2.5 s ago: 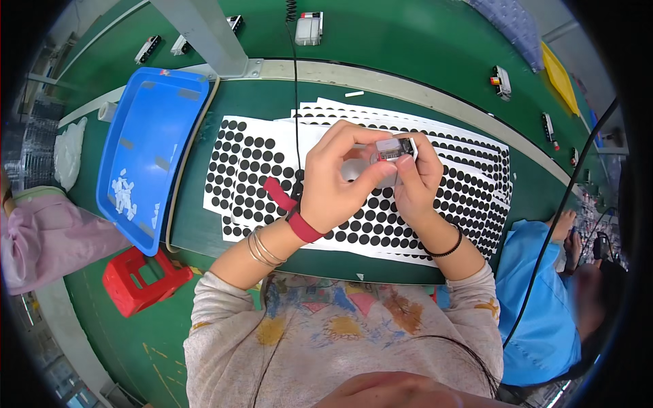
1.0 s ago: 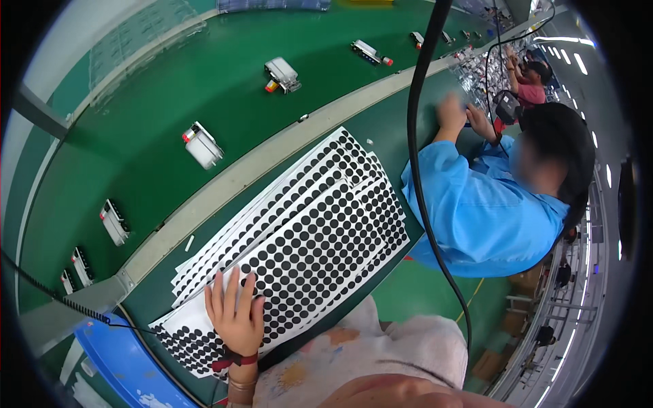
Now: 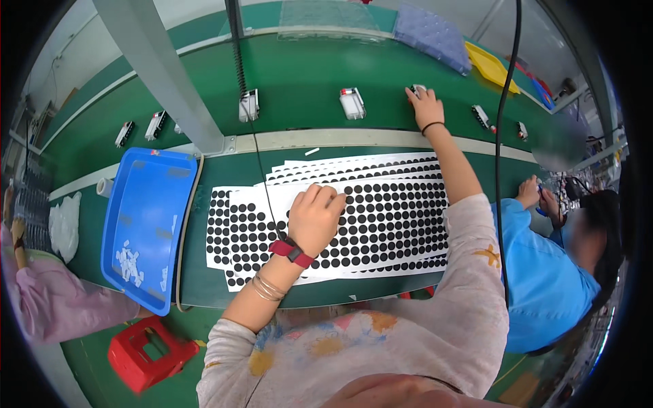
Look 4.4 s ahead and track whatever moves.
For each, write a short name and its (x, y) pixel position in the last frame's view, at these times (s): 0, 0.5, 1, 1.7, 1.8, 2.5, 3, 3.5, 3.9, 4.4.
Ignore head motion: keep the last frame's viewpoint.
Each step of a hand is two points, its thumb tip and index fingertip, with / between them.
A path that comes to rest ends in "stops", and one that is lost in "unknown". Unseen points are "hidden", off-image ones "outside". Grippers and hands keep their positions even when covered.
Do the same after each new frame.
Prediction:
clear plastic device with wired battery: (418, 92) (350, 170) (337, 221) (328, 202) (330, 200) (325, 178) (320, 180) (323, 174) (327, 177) (333, 184)
left hand: (338, 207)/(343, 199) (280, 176)/(280, 173) (324, 199)/(317, 192) (327, 209)/(322, 186) (328, 207)/(325, 188) (305, 183)/(298, 180) (321, 190)/(312, 179) (311, 183)/(302, 174) (325, 185)/(310, 174) (332, 195)/(323, 177)
right hand: (414, 104)/(411, 97) (376, 146)/(371, 128) (339, 186)/(323, 178) (338, 181)/(333, 166) (337, 181)/(332, 163) (335, 191)/(322, 169) (323, 197)/(319, 173) (322, 193)/(323, 158) (326, 192)/(326, 166) (339, 190)/(332, 178)

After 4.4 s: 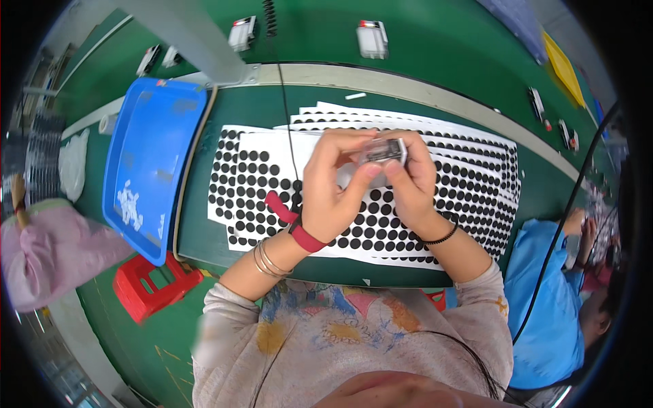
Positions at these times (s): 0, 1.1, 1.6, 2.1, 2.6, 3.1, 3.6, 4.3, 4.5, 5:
clear plastic device with wired battery: (383, 155) (359, 166) (384, 161) (388, 161) (393, 179) (394, 184) (394, 186) (397, 170) (425, 52) (436, 46)
left hand: (376, 165)/(369, 138) (136, 159)/(131, 154) (358, 139)/(360, 123) (361, 153)/(371, 140) (370, 178)/(374, 158) (374, 187)/(372, 172) (372, 189)/(375, 173) (365, 179)/(365, 136) (391, 223)/(409, 171) (385, 196)/(401, 161)
right hand: (387, 161)/(381, 141) (396, 138)/(384, 126) (370, 166)/(378, 139) (362, 175)/(375, 147) (409, 164)/(369, 154) (407, 167)/(366, 168) (403, 167)/(363, 169) (415, 138)/(377, 134) (418, 34)/(411, 40) (531, 101)/(542, 110)

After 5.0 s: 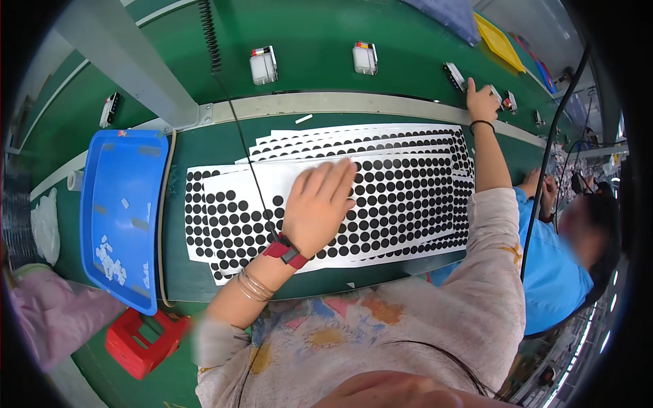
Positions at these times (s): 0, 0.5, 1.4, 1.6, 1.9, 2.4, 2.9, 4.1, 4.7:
clear plastic device with wired battery: (454, 76) (458, 76) (371, 188) (368, 196) (367, 197) (363, 204) (359, 176) (343, 157) (340, 156)
left hand: (348, 203)/(355, 167) (342, 176)/(346, 166) (316, 164)/(312, 155) (328, 180)/(331, 170) (327, 182)/(338, 172) (336, 187)/(304, 152) (349, 183)/(336, 160) (348, 181)/(319, 164) (340, 177)/(314, 177)
right hand: (467, 82)/(479, 87) (466, 80)/(471, 83) (361, 144)/(340, 148) (350, 151)/(333, 151) (348, 157)/(331, 157) (343, 173)/(331, 168) (367, 152)/(361, 136) (337, 174)/(340, 135) (333, 175)/(336, 131)

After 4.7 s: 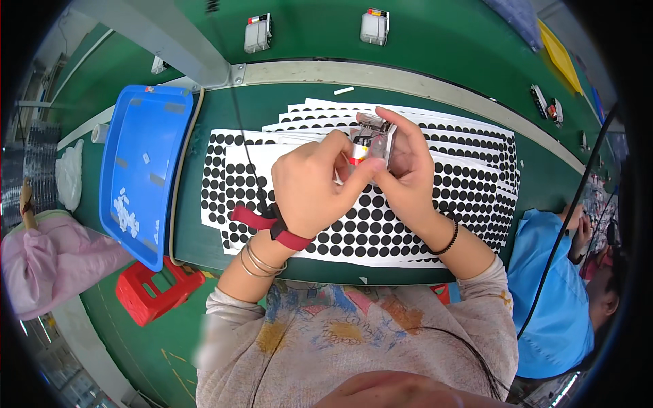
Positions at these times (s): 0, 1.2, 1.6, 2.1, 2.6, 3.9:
clear plastic device with wired battery: (371, 141) (375, 140) (382, 148) (377, 145) (393, 35) (393, 35)
clear plastic device with wired battery: (539, 101) (539, 101) (539, 101) (539, 101) (539, 101) (446, 205)
left hand: (372, 162)/(344, 157) (358, 149)/(349, 129) (362, 149)/(344, 99) (372, 165)/(365, 115) (387, 194)/(396, 156) (385, 170)/(390, 149)
right hand: (366, 159)/(376, 110) (362, 162)/(370, 112) (369, 166)/(370, 124) (386, 127)/(375, 111) (493, 46)/(504, 44) (443, 160)/(416, 165)

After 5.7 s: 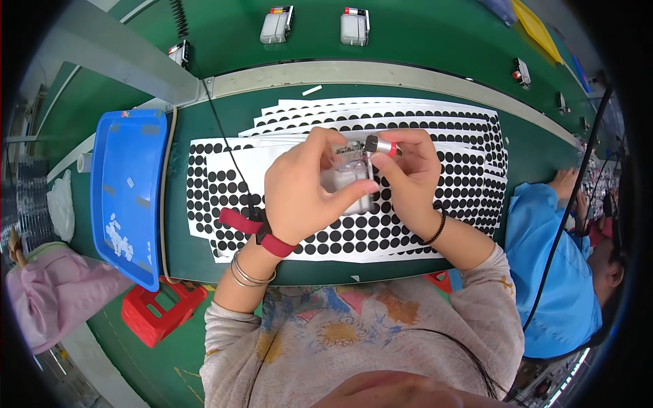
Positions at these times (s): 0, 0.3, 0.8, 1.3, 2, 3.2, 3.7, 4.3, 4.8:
clear plastic device with wired battery: (353, 178) (356, 181) (365, 155) (361, 170) (376, 152) (369, 161) (384, 23) (367, 25) (367, 25)
clear plastic device with wired battery: (521, 73) (521, 73) (521, 73) (521, 73) (521, 73) (521, 73) (521, 73) (503, 56) (388, 90)
left hand: (363, 177)/(339, 145) (354, 172)/(347, 158) (338, 148)/(326, 133) (346, 164)/(342, 143) (355, 165)/(344, 148) (368, 176)/(353, 149) (383, 195)/(388, 150) (386, 186)/(393, 157) (357, 164)/(358, 146)
right hand: (373, 160)/(382, 138) (376, 174)/(391, 148) (358, 178)/(370, 130) (351, 187)/(350, 131) (358, 172)/(367, 116) (374, 178)/(366, 138) (389, 9)/(391, 6) (498, 61)/(505, 60) (457, 62)/(450, 40)

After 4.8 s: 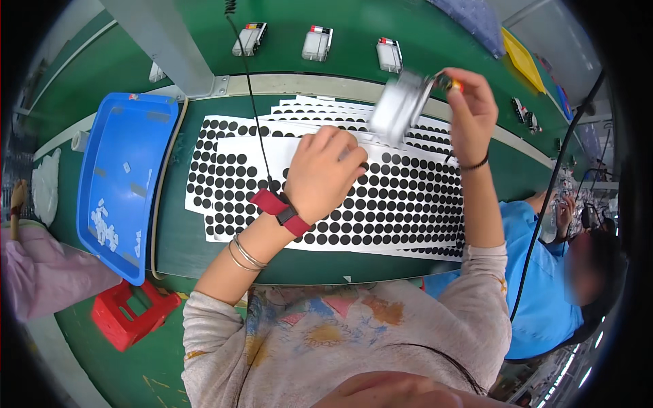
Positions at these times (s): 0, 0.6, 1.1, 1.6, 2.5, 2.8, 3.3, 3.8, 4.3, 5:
clear plastic device with wired battery: (400, 105) (388, 186) (372, 194) (374, 200) (354, 178) (361, 149) (360, 150) (349, 159) (354, 148) (359, 148)
left hand: (356, 171)/(360, 155) (354, 176)/(356, 163) (358, 170)/(353, 161) (356, 161)/(336, 144) (350, 177)/(341, 165) (344, 150)/(329, 149) (349, 162)/(330, 152) (343, 172)/(334, 147) (330, 152)/(323, 132) (341, 151)/(337, 138)
right hand: (452, 89)/(448, 71) (405, 138)/(376, 140) (372, 149)/(354, 147) (370, 160)/(353, 154) (352, 192)/(353, 124) (356, 171)/(381, 124) (353, 162)/(364, 121) (349, 170)/(342, 134) (347, 167)/(350, 128) (348, 169)/(354, 130)

